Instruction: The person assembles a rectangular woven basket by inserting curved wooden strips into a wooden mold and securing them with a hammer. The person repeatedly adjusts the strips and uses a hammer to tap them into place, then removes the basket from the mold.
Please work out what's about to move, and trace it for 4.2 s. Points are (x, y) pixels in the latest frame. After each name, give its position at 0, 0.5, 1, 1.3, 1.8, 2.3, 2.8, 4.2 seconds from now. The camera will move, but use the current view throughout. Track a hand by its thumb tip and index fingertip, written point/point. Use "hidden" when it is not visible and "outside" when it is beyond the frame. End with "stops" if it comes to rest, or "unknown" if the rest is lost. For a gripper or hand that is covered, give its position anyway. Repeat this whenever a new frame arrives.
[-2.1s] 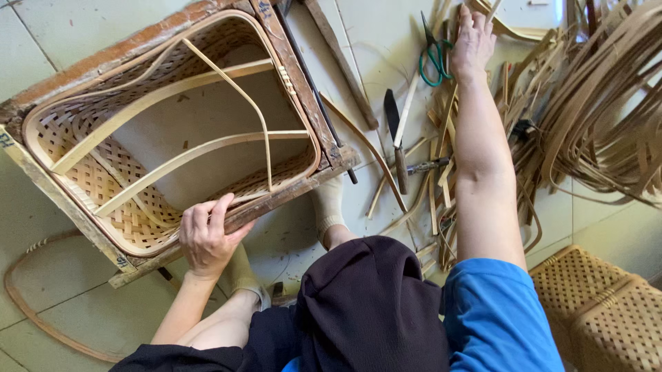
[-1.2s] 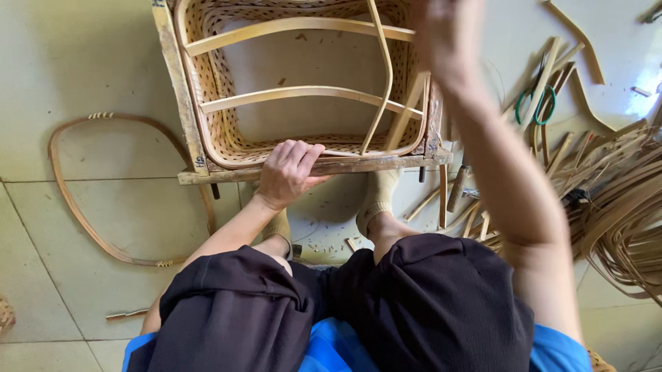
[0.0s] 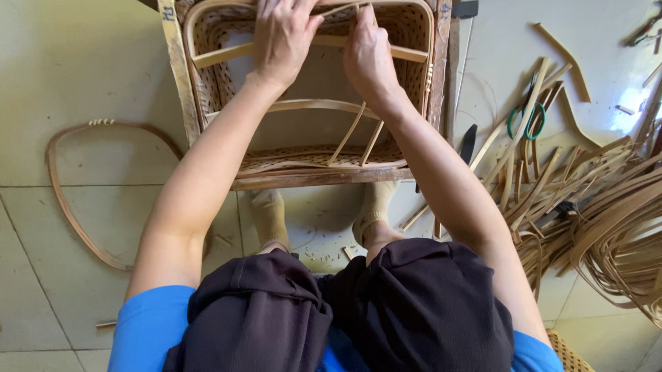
rectangular woven basket: (308, 83) (308, 83) (308, 83) (319, 82) (323, 80) (320, 84) (292, 79) (324, 77)
wooden mold frame: (308, 88) (308, 88) (308, 88) (320, 90) (323, 85) (320, 90) (288, 83) (324, 82)
curved bamboo strip: (381, 93) (385, 78) (381, 80) (398, 77) stops
right hand: (357, 22)/(357, 20) (345, 34)/(343, 7) (351, 57)/(346, 17) (307, 187)/(296, 156) (314, 191)/(299, 164) (312, 189)/(300, 168) (308, 185)/(293, 167) outside

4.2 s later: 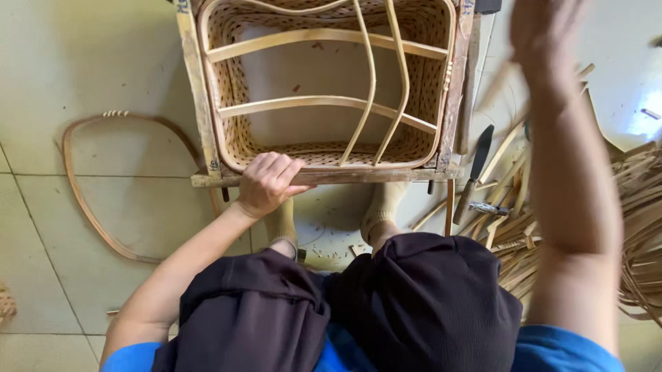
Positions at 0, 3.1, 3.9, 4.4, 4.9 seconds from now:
rectangular woven basket: (326, 77) (332, 81) (332, 86) (331, 83) (345, 85)
wooden mold frame: (326, 83) (332, 81) (332, 86) (331, 85) (344, 90)
curved bamboo strip: (499, 83) (343, 85) (341, 87) (341, 90) (345, 83)
left hand: (310, 187)/(298, 162) (275, 11)/outside (268, 7)/(268, 1) unknown
right hand: outside (298, 10)/outside (313, 5)/outside (307, 22)/outside (310, 175)/(299, 160)

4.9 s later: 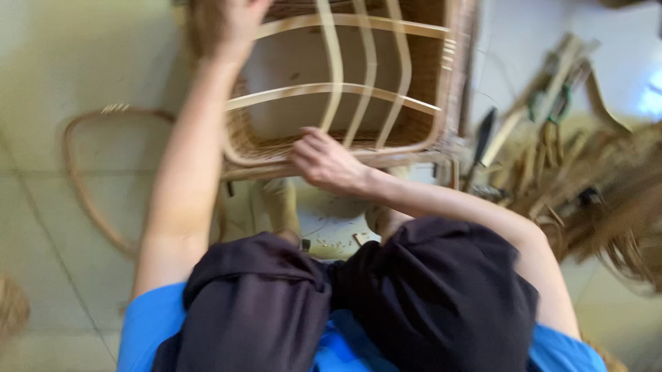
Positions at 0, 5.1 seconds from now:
rectangular woven basket: (336, 72) (313, 100)
wooden mold frame: (336, 77) (308, 104)
left hand: outside (287, 16)/(282, 15)
right hand: (306, 168)/(293, 153) (292, 40)/(302, 45)

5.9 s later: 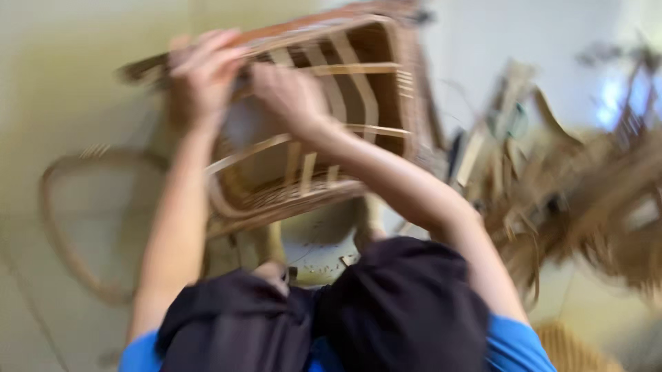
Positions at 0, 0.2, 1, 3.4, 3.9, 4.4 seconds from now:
rectangular woven basket: (310, 119) (316, 103) (317, 107) hidden hidden (304, 108)
wooden mold frame: (305, 119) (310, 99) (318, 105) hidden hidden (306, 115)
thin brownish bamboo strip: (293, 160) (292, 144) (451, 76) hidden hidden hidden
curved bamboo strip: hidden hidden hidden (311, 139) (307, 141) (302, 107)
right hand: (273, 86)/(267, 67) (265, 63)/(269, 55) (543, 59)/(542, 54) (276, 75)/(276, 52) (262, 69)/(265, 65) (431, 56)/(448, 28)

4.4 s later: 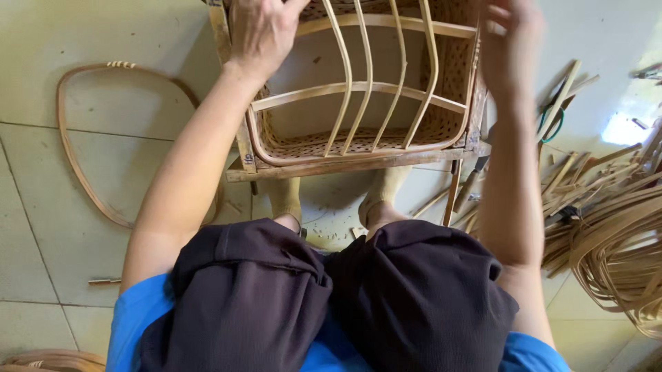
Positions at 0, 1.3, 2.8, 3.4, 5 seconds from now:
rectangular woven basket: (357, 72) (370, 71) (350, 65) (358, 64) (380, 66)
wooden mold frame: (357, 81) (370, 71) (350, 63) (356, 64) (380, 73)
hammer with wooden handle: (499, 30) (499, 30) outside outside (404, 166)
long thin bamboo strip: hidden (546, 141) (550, 113) stops
left hand: outside (238, 33)/outside outside outside (283, 28)/(266, 1)
right hand: (503, 42)/(529, 16) (485, 89)/(494, 78) (401, 58)/(406, 12) (498, 66)/(519, 31) (436, 201)/(424, 175)

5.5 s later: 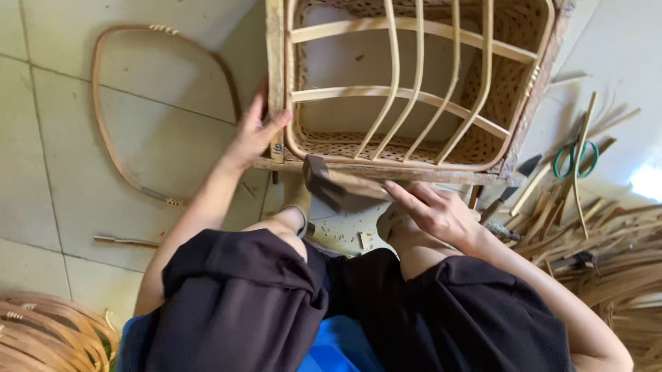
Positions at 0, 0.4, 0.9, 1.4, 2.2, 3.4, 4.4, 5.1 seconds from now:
rectangular woven basket: (414, 77) (413, 85) (399, 80) (383, 86) (434, 89) (386, 61) (394, 54) (390, 50)
wooden mold frame: (414, 83) (414, 87) (399, 80) (380, 86) (435, 83) (382, 65) (396, 60) (390, 52)
hammer with wooden handle: (354, 184) (302, 159) (547, 30) (569, 143) (585, 172) (585, 172) (605, 85) (347, 18)
left hand: (285, 113)/(274, 76) (251, 96)/(274, 82) (284, 117)/(276, 83) (257, 84)/(258, 63) (260, 57)/(258, 46) (365, 130)/(378, 104) outside outside
right hand: (413, 210)/(390, 180) (384, 179)/(354, 151) (524, 112)/(545, 79) (538, 185)/(551, 171) (568, 118)/(559, 131) (500, 154)/(507, 140) outside outside/(331, 15)

